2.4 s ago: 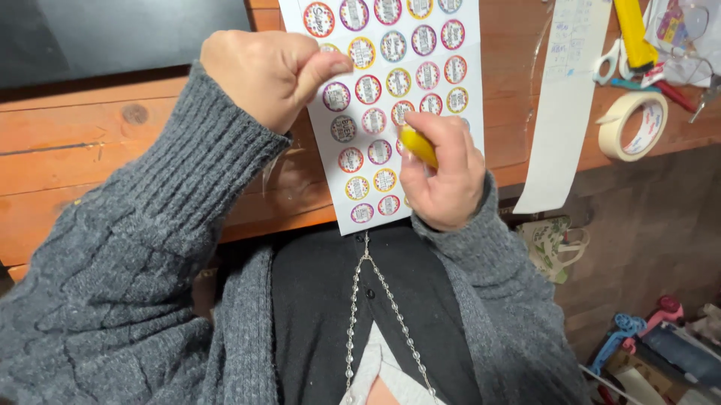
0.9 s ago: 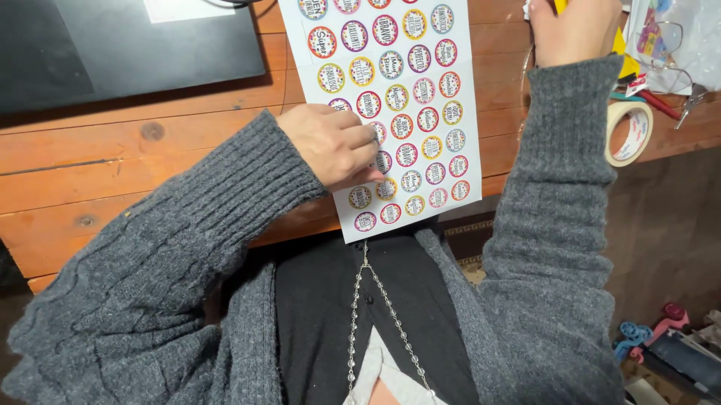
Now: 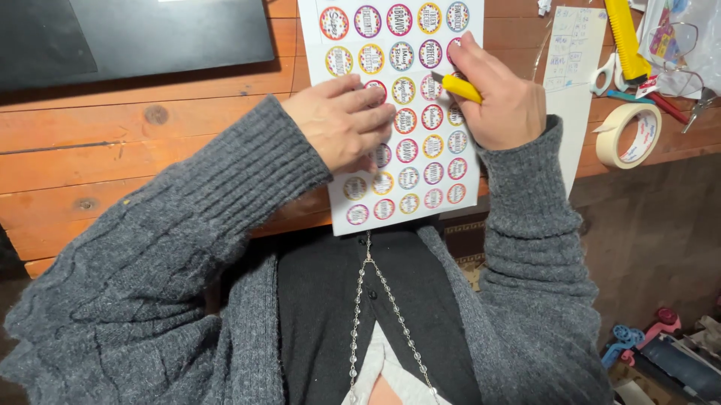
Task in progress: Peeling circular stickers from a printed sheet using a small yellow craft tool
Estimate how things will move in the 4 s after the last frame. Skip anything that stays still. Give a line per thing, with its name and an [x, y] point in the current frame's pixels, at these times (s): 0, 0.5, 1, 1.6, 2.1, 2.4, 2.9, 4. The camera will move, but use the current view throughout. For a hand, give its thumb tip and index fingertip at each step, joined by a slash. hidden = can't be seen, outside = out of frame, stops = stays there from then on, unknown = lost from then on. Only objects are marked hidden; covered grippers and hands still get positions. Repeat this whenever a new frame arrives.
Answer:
white sheet of round stickers: [400, 90] [380, 103] [324, 120] [318, 124] [323, 122] [328, 120] [330, 137] [336, 144]
small yellow craft knife: [463, 88] [439, 123] [411, 189] [384, 136] [469, 82] [502, 49] [519, 149] [522, 150]
left hand: [374, 154]/[387, 127] [333, 127]/[325, 31] [326, 102]/[331, 35] [321, 122]/[338, 39] [327, 121]/[334, 32] [331, 112]/[339, 31] [344, 66]/[327, 75] [332, 70]/[325, 68]
right hand: [462, 85]/[452, 47] [446, 113]/[437, 86] [408, 177]/[402, 153] [370, 139]/[374, 94] [428, 96]/[444, 60] [448, 83]/[462, 42] [475, 121]/[472, 119] [468, 126]/[481, 120]

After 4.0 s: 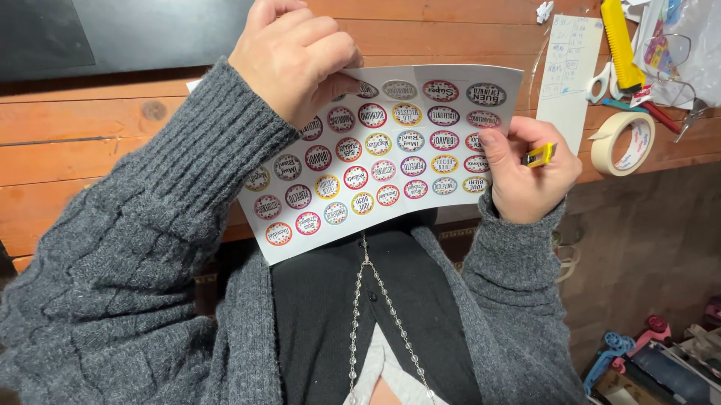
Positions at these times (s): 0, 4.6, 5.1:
small yellow craft knife: [540, 155] [442, 147] [401, 166]
right hand: [486, 130]/[498, 125] [455, 166]/[447, 141] [424, 181]/[410, 162]

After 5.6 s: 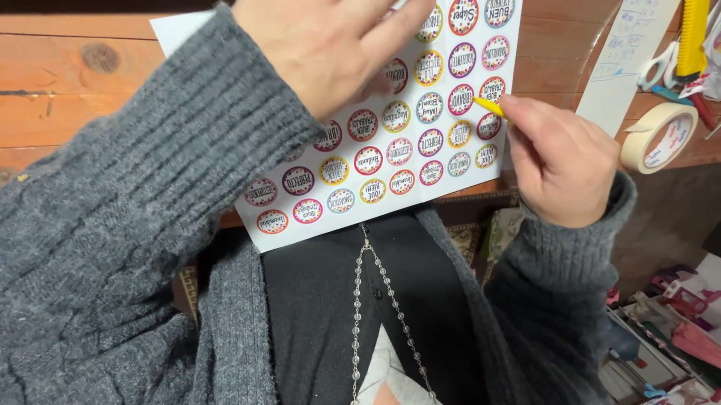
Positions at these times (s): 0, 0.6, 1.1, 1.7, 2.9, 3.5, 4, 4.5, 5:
small yellow craft knife: [496, 109] [461, 102] [455, 102] [456, 104] [495, 125] [459, 105] [458, 104] [460, 104] [468, 103]
right hand: [516, 121]/[508, 104] [492, 113]/[476, 99] [488, 116]/[470, 100] [485, 118]/[469, 105] [486, 130]/[499, 111] [480, 107]/[473, 96] [486, 104]/[473, 97] [490, 101]/[476, 99] [496, 98]/[484, 97]

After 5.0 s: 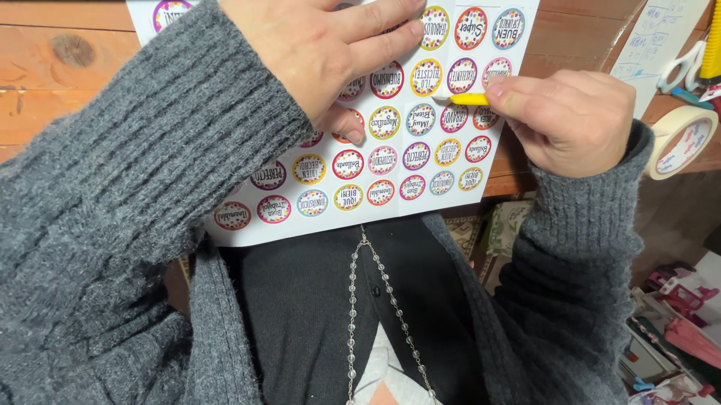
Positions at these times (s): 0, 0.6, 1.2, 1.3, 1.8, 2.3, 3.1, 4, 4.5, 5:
white sheet of round stickers: [344, 111] [344, 111] [344, 111] [344, 111] [344, 111] [344, 111] [344, 111] [345, 108] [348, 103] [346, 93]
small yellow craft knife: [474, 99] [417, 167] [427, 159] [427, 161] [427, 161] [426, 162] [439, 163] [463, 185] [424, 203] [497, 123]
left hand: [363, 142]/[420, 27] [366, 141]/[415, 30] [365, 146]/[411, 29] [361, 140]/[412, 29] [363, 143]/[411, 29] [373, 154]/[411, 30] [375, 145]/[418, 22] outside [384, 8]/outside [363, 140]/[415, 20]
right hand: [504, 95]/[492, 93] [401, 191]/[408, 116] [416, 135]/[422, 105] [417, 135]/[422, 105] [415, 135]/[421, 107] [417, 138]/[422, 110] [429, 139]/[450, 125] [451, 159]/[465, 145] [408, 187]/[422, 147] [499, 141]/[508, 114]

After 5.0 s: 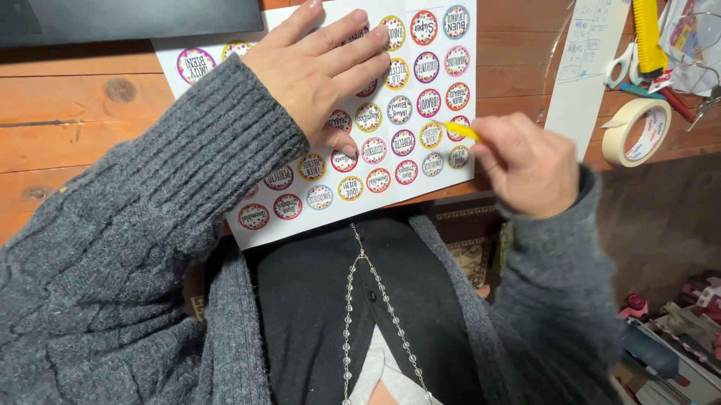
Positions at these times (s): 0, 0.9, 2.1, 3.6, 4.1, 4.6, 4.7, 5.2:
small yellow craft knife: [465, 132] [418, 101] [418, 104] [425, 107] stops
left hand: [353, 155]/[386, 56] [352, 164]/[391, 67] [353, 161]/[391, 70] [352, 162]/[392, 73] [344, 164]/[395, 71] stops
right hand: [468, 146]/[473, 124] [446, 88]/[422, 92] [452, 88]/[424, 97] [460, 94]/[430, 97] [458, 101]/[435, 102] stops

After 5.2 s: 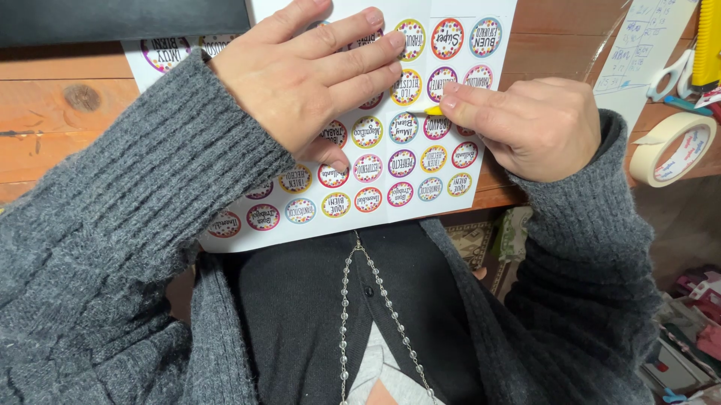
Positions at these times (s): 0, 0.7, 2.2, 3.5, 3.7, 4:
small yellow craft knife: [436, 110] [437, 114] [439, 122] [436, 129] stops
left hand: [337, 166]/[395, 66] [341, 170]/[396, 66] [339, 167]/[397, 63] [353, 161]/[394, 58] stops
right hand: [471, 105]/[445, 105] [483, 112]/[447, 107] [468, 134]/[449, 120] [461, 153]/[443, 130] [464, 153]/[443, 131] [467, 158]/[442, 133]

